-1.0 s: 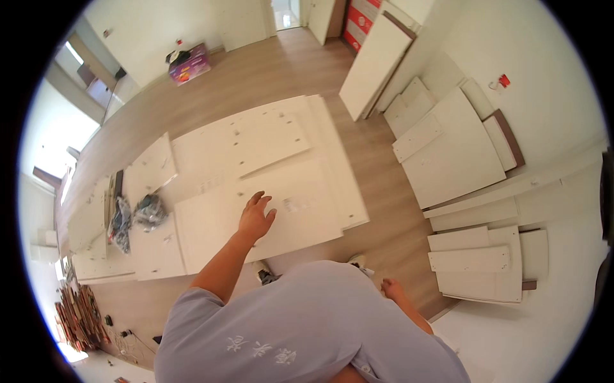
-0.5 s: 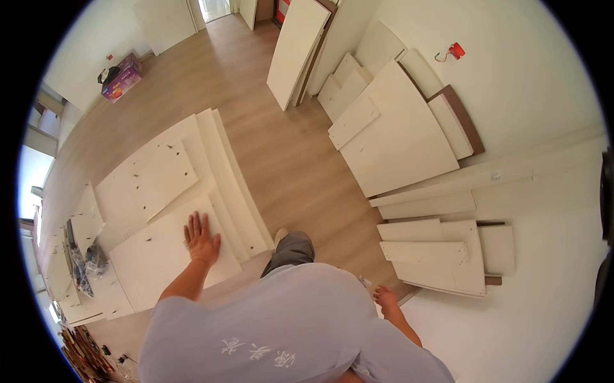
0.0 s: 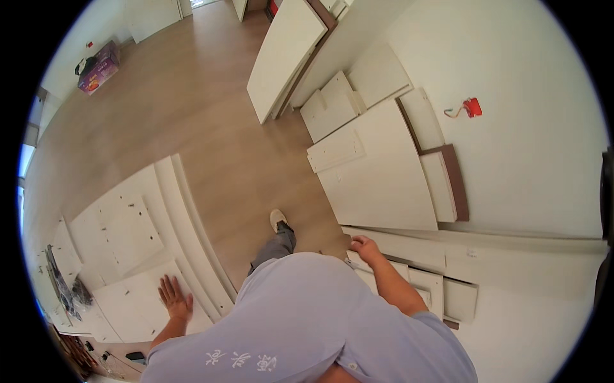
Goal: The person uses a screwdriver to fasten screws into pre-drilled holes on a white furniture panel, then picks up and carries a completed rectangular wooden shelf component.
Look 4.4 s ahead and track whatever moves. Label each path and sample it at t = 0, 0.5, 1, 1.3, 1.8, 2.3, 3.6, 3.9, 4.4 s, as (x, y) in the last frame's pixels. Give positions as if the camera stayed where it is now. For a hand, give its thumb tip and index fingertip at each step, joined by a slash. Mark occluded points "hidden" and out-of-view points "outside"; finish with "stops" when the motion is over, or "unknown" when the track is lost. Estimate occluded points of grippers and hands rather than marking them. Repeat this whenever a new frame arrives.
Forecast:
small white panel with screws and drilled holes: (64, 249) (64, 249) (64, 249) (64, 249) (64, 249) (64, 249) (49, 254) (53, 261) (61, 265)
left hand: (189, 296)/(171, 277) (195, 265)/(167, 270) (196, 247)/(180, 276) (206, 250)/(194, 273) (205, 213)/(212, 220) (130, 181)/(137, 188) (57, 230)/(54, 224) (60, 235)/(55, 233) (64, 241)/(68, 240)
right hand: (352, 243)/(353, 239) (340, 182)/(339, 181) (239, 48)/(239, 50) (194, 40)/(195, 42) (145, 55)/(148, 57) (83, 102)/(85, 103) (52, 216)/(55, 218) (57, 204)/(60, 205) (55, 190)/(58, 191)

